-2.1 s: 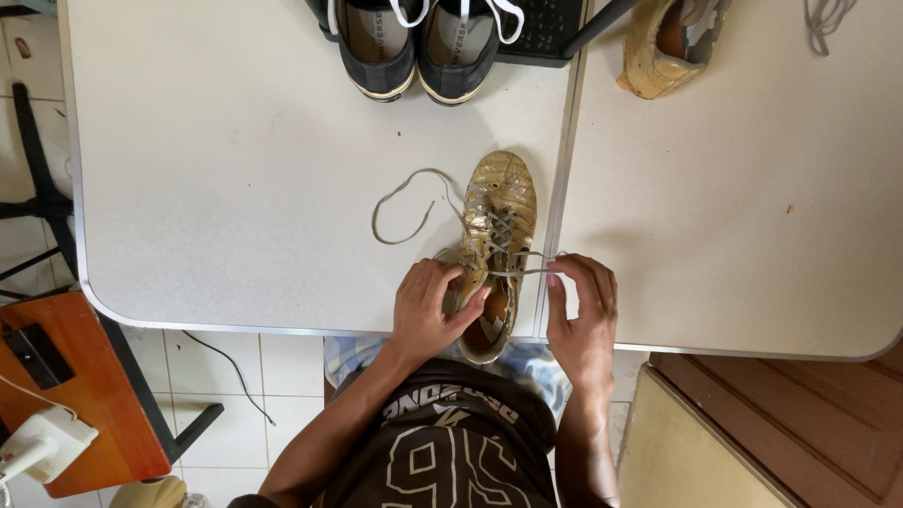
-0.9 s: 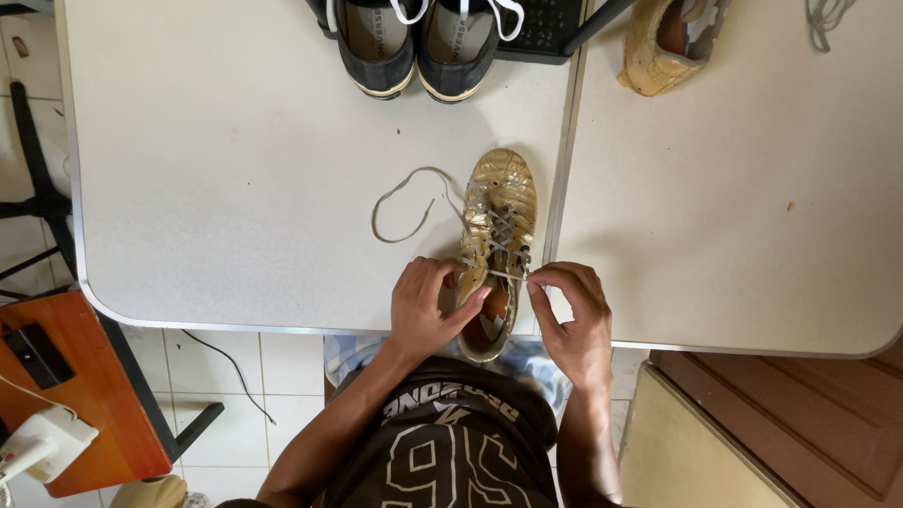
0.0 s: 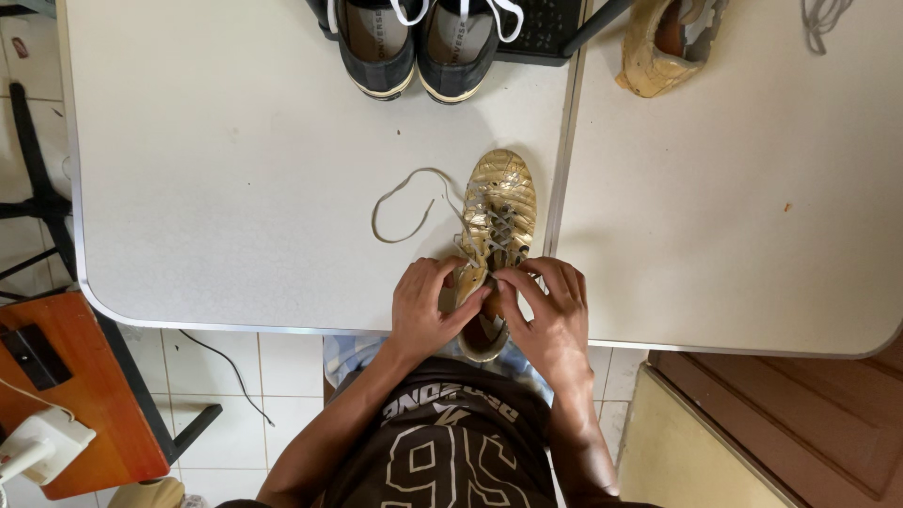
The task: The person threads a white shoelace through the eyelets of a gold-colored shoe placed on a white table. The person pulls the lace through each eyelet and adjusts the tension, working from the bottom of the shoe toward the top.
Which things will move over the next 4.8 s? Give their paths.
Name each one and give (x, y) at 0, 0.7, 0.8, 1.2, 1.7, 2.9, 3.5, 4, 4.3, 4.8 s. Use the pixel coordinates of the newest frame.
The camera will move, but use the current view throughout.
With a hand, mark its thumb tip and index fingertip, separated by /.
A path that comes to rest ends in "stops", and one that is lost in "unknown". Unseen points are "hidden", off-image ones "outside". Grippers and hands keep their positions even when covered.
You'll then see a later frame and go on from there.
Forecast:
left hand: (485, 292)/(463, 262) (486, 292)/(456, 266) (486, 292)/(456, 266) (486, 293)/(457, 267) (486, 292)/(454, 244) (486, 291)/(466, 258) (482, 287)/(473, 267) (480, 295)/(487, 272) (485, 303)/(478, 271) (478, 294)/(477, 274)
right hand: (503, 284)/(503, 273) (525, 286)/(531, 279) (530, 286)/(535, 279) (546, 283)/(549, 277) (503, 286)/(504, 267) (530, 281)/(531, 274) (538, 283)/(539, 274) (498, 279)/(510, 262) (511, 278)/(516, 260) (514, 282)/(518, 267)

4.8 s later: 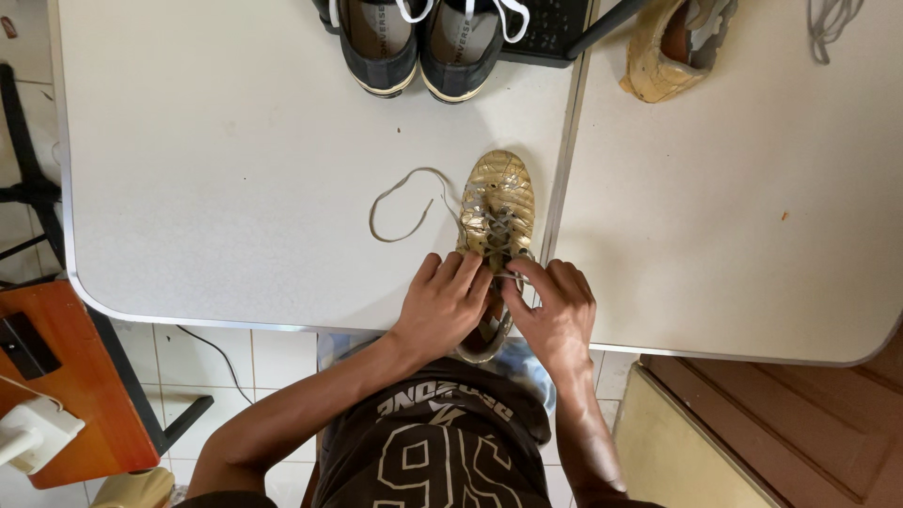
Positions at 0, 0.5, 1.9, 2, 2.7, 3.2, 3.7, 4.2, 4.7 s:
left hand: (477, 291)/(477, 272) (484, 287)/(476, 273) (471, 295)/(475, 262) (472, 293)/(475, 265) (479, 287)/(484, 256) (476, 287)/(482, 254) (481, 301)/(478, 259) (481, 277)/(477, 247) (477, 258)/(479, 249)
right hand: (514, 280)/(518, 266) (508, 282)/(510, 275) (508, 265)/(509, 257) (507, 264)/(507, 257) (501, 264)/(502, 254) (501, 267)/(499, 255) (499, 261)/(500, 252) stops

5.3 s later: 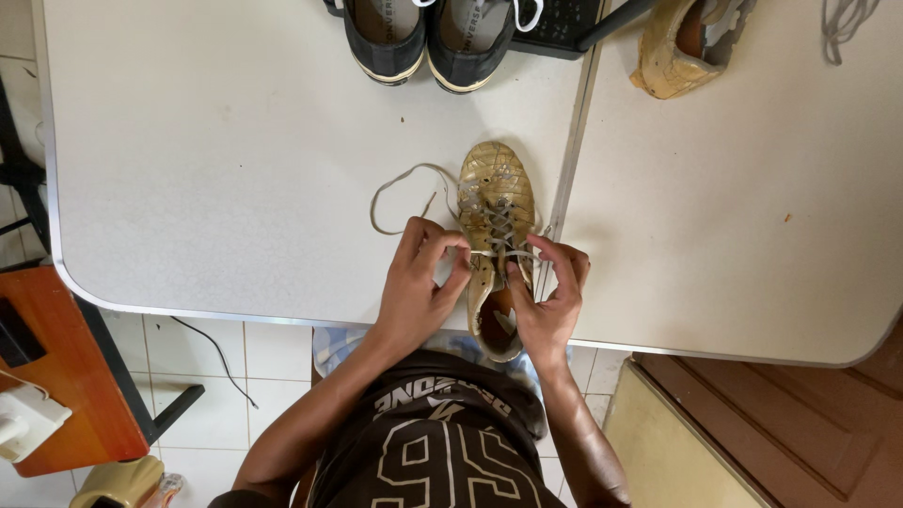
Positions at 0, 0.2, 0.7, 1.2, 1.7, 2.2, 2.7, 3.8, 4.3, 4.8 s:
off-white shoelace: (494, 247) (492, 252) (493, 252) (509, 250) (516, 258) (503, 240) (501, 250) (477, 240) stops
left hand: (465, 263)/(464, 245) (457, 261)/(456, 252) (466, 261)/(463, 253) (495, 259)/(493, 247) (507, 272)/(507, 259) (476, 239)/(477, 233) (479, 249)/(484, 241) (461, 256)/(447, 252) (451, 248)/(439, 245) (463, 241)/(455, 237)
right hand: (511, 269)/(530, 240) (509, 272)/(531, 241) (531, 264)/(533, 246) (547, 267)/(545, 253) (593, 271)/(593, 256) (587, 272)/(587, 257) (596, 271)/(598, 255) (513, 282)/(551, 223) (518, 290)/(541, 240) (511, 278)/(545, 240)

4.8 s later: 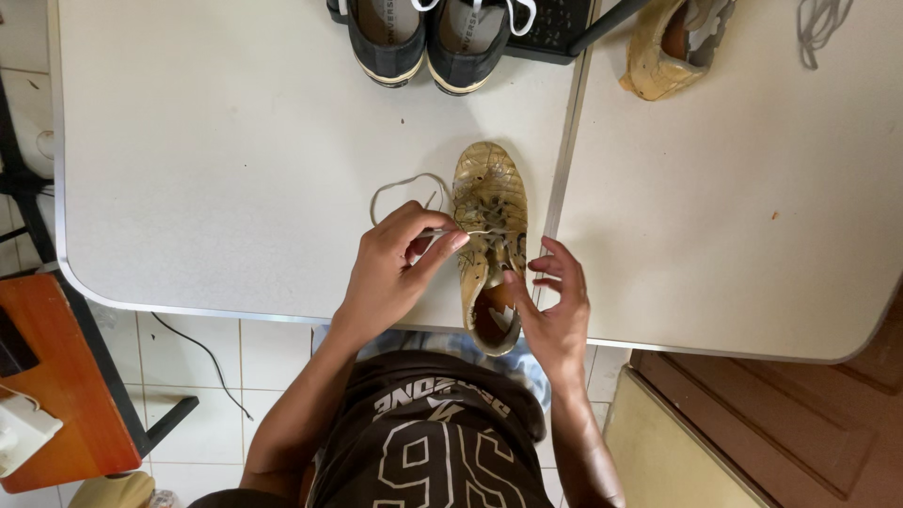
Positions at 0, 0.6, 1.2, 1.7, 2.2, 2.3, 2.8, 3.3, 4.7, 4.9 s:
off-white shoelace: (480, 231) (522, 245) (505, 238) (494, 228) (494, 228) (493, 228) (492, 229) (490, 231) (481, 251) (481, 252)
left hand: (464, 238)/(456, 235) (516, 261)/(515, 246) (494, 284)/(472, 248) (488, 291)/(473, 257) (470, 280)/(467, 260) (469, 278)/(467, 258) (469, 280)/(467, 257) (469, 261)/(466, 253) (408, 259)/(407, 258) (419, 266)/(416, 266)
right hand: (510, 277)/(543, 239) (653, 241)/(616, 248) (611, 254)/(598, 232) (513, 270)/(505, 247) (499, 268)/(498, 255) (498, 270)/(496, 255) (492, 271)/(490, 258) (492, 273)/(493, 255) (501, 275)/(533, 231) (501, 277)/(532, 233)

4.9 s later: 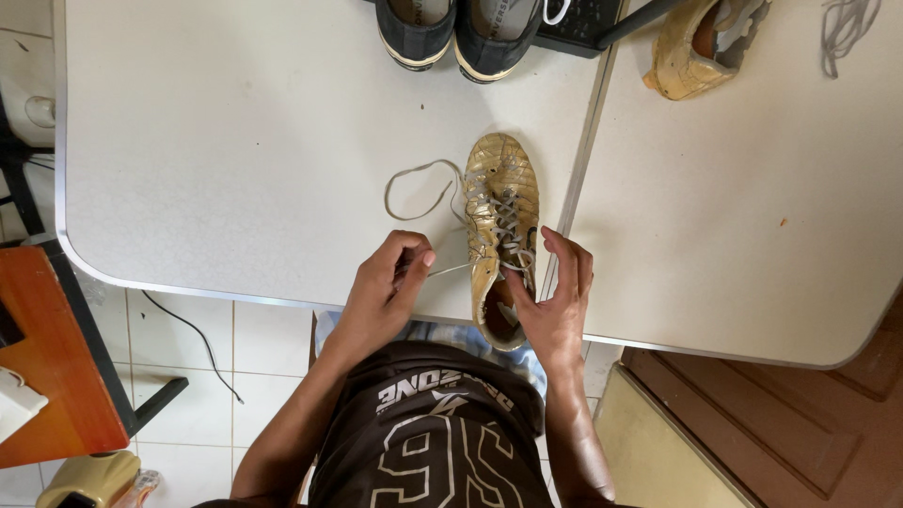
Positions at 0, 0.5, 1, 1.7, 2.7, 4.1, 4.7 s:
off-white shoelace: (491, 247) (492, 246) (493, 246) (498, 231) (492, 240) (504, 230) (503, 231)
left hand: (428, 260)/(424, 259) (456, 281)/(452, 267) (436, 276)/(432, 270) (457, 274)/(449, 249) (450, 272)/(443, 260) (489, 265)/(481, 255) (481, 260)/(473, 256)
right hand: (509, 273)/(544, 231) (510, 274)/(536, 238) (515, 269)/(534, 243) (512, 270)/(531, 243) (518, 268)/(536, 261) stops

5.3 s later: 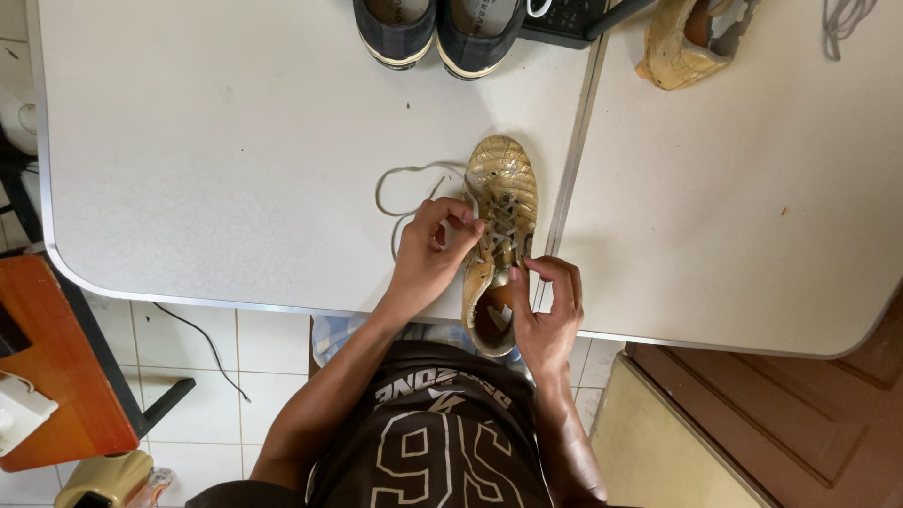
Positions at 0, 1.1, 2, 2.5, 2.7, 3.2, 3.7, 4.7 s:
gold shoe: (499, 243) (498, 259) (504, 271) (501, 300) (500, 309) (502, 305) (499, 260) (498, 244)
off-white shoelace: (492, 226) (505, 247) (516, 275) (595, 361) (634, 394) (557, 305) (499, 258) (498, 229)
left hand: (479, 225)/(472, 223) (499, 285)/(514, 266) (526, 363)/(554, 344) (620, 482)/(655, 440) outside/(702, 491) (551, 356)/(559, 329) (495, 289)/(492, 279) (491, 264)/(483, 260)
right hand: (516, 271)/(529, 264) (512, 283)/(527, 269) (515, 289)/(527, 273) (509, 288)/(531, 274) (512, 293)/(529, 271) (517, 310)/(527, 293) (500, 310)/(508, 288) (507, 293)/(511, 289)

